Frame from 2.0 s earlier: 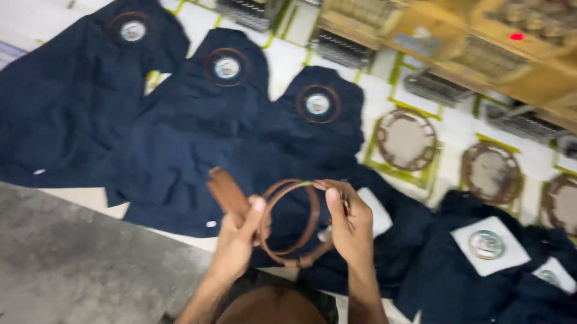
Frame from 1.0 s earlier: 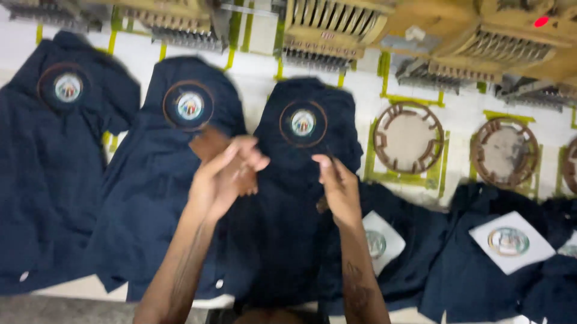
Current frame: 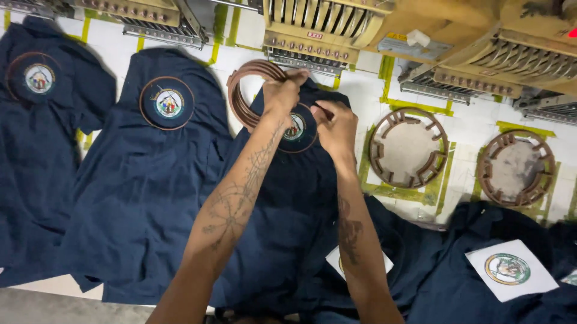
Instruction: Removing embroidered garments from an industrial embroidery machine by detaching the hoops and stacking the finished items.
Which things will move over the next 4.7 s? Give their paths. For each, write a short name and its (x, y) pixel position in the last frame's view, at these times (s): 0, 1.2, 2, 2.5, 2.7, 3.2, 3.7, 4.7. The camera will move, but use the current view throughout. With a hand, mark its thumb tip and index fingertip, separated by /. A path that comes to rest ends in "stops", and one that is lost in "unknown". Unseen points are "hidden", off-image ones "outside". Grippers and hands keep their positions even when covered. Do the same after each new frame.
bunch of brown embroidery hoops: (257, 93) (231, 167) (212, 207) (147, 270) (28, 287) outside outside (124, 96)
navy embroidered shirt: (275, 207) (288, 227) (269, 247) stops
red thread snips: (323, 110) (323, 128) (277, 233) (258, 253) (215, 254) (64, 258) (86, 212) (191, 138)
brown outer hoop: hidden hidden hidden (244, 225) (222, 266) (31, 294) hidden hidden
thin brown inner hoop: (294, 128) hidden hidden (181, 244) (92, 254) hidden hidden hidden
left hand: (306, 68)/(302, 72) (263, 176)/(258, 180) (237, 227)/(239, 212) (164, 252)/(174, 260) (76, 261)/(90, 276) outside outside (176, 88)/(179, 92)
right hand: (312, 106)/(315, 102) (317, 133)/(321, 119) (270, 233)/(266, 223) (243, 258)/(245, 250) (240, 290)/(231, 286) (46, 252)/(59, 290) (67, 209)/(81, 198) (178, 134)/(190, 123)

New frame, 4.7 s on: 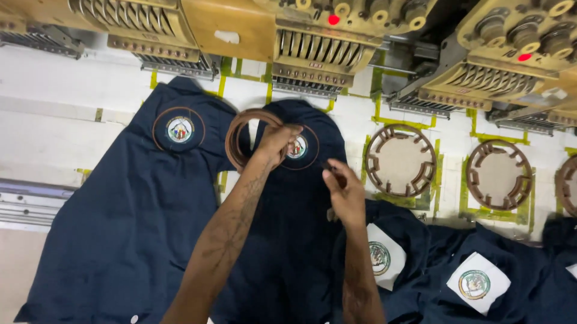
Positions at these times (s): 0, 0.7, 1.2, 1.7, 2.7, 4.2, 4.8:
bunch of brown embroidery hoops: (252, 140) (257, 125) (250, 123) (228, 174) (222, 235) outside (17, 227)
navy embroidered shirt: (284, 225) (284, 225) (287, 224) (283, 243) (287, 272) (178, 271) (178, 271)
red thread snips: (335, 174) (314, 123) (345, 138) (296, 199) (296, 230) hidden (173, 194)
brown outer hoop: hidden hidden hidden hidden hidden (259, 238) (134, 214)
thin brown inner hoop: (296, 147) (296, 147) (296, 147) hidden hidden (141, 270) hidden
left hand: (300, 130)/(300, 133) (305, 107)/(304, 116) (295, 101)/(294, 107) (281, 154)/(271, 166) (269, 213)/(251, 207) (106, 300)/(105, 323) (55, 215)/(103, 220)
right hand: (326, 171)/(330, 161) (306, 126)/(310, 119) (326, 134)/(344, 126) (280, 201)/(285, 189) (278, 239)/(281, 221) (268, 270)/(258, 267) (161, 187)/(151, 190)

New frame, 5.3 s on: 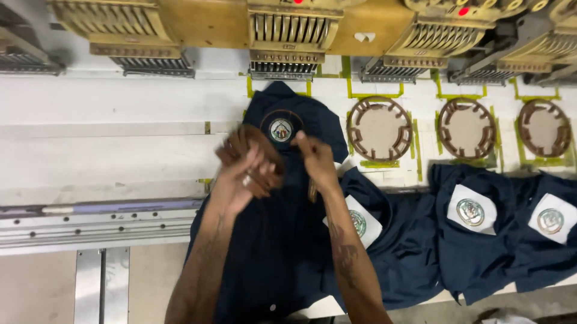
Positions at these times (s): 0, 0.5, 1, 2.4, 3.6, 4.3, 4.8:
bunch of brown embroidery hoops: (250, 160) (240, 114) (241, 115) (213, 186) (211, 215) (155, 271) (260, 290)
navy embroidered shirt: (261, 212) (261, 212) (261, 212) (257, 235) (262, 267) (248, 276) (248, 276)
red thread snips: (325, 145) (302, 123) (299, 114) (308, 132) (286, 227) (317, 201) outside
brown outer hoop: hidden hidden hidden hidden hidden (310, 184) (354, 315)
thin brown inner hoop: (281, 129) (281, 129) (281, 129) hidden hidden (198, 252) (308, 300)
left hand: (256, 149)/(260, 153) (280, 104)/(273, 105) (284, 100)/(278, 105) (250, 180)/(242, 174) (245, 197)/(219, 187) (180, 253)/(192, 251) (277, 309)/(291, 286)
right hand: (299, 135)/(291, 145) (294, 119)/(297, 116) (292, 115)/(296, 110) (301, 134)/(301, 121) (272, 223)/(269, 221) (315, 198)/(308, 190) (397, 268)/(400, 277)

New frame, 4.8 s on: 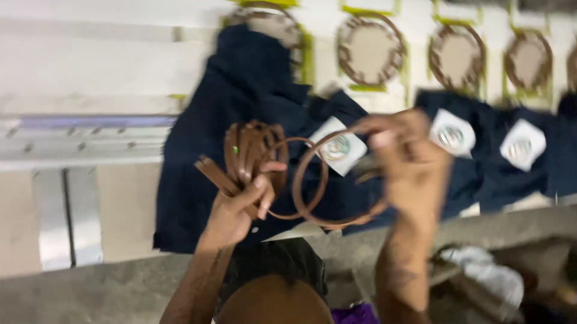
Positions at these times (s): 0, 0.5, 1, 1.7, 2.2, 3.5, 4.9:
bunch of brown embroidery hoops: (243, 164) outside outside outside outside outside outside
red thread snips: (345, 212) outside outside outside hidden outside outside
brown outer hoop: (341, 178) outside outside outside hidden hidden hidden
left hand: (262, 179)/(277, 164) (319, 317)/(330, 258) outside/(491, 300) outside outside outside outside
right hand: (388, 126)/(391, 133) (390, 322)/(380, 303) outside outside outside outside outside

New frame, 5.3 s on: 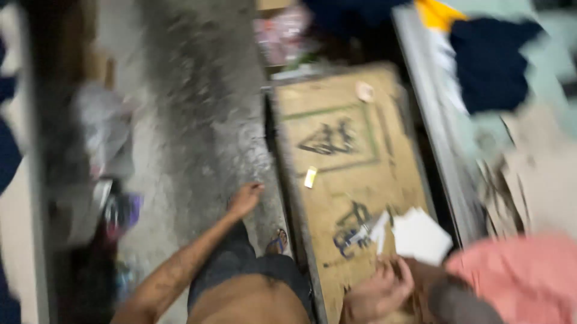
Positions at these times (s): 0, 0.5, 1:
left hand: (265, 185)/(266, 183) (168, 191)/(177, 188) outside
right hand: (398, 275)/(394, 264) (179, 52)/(175, 56) outside

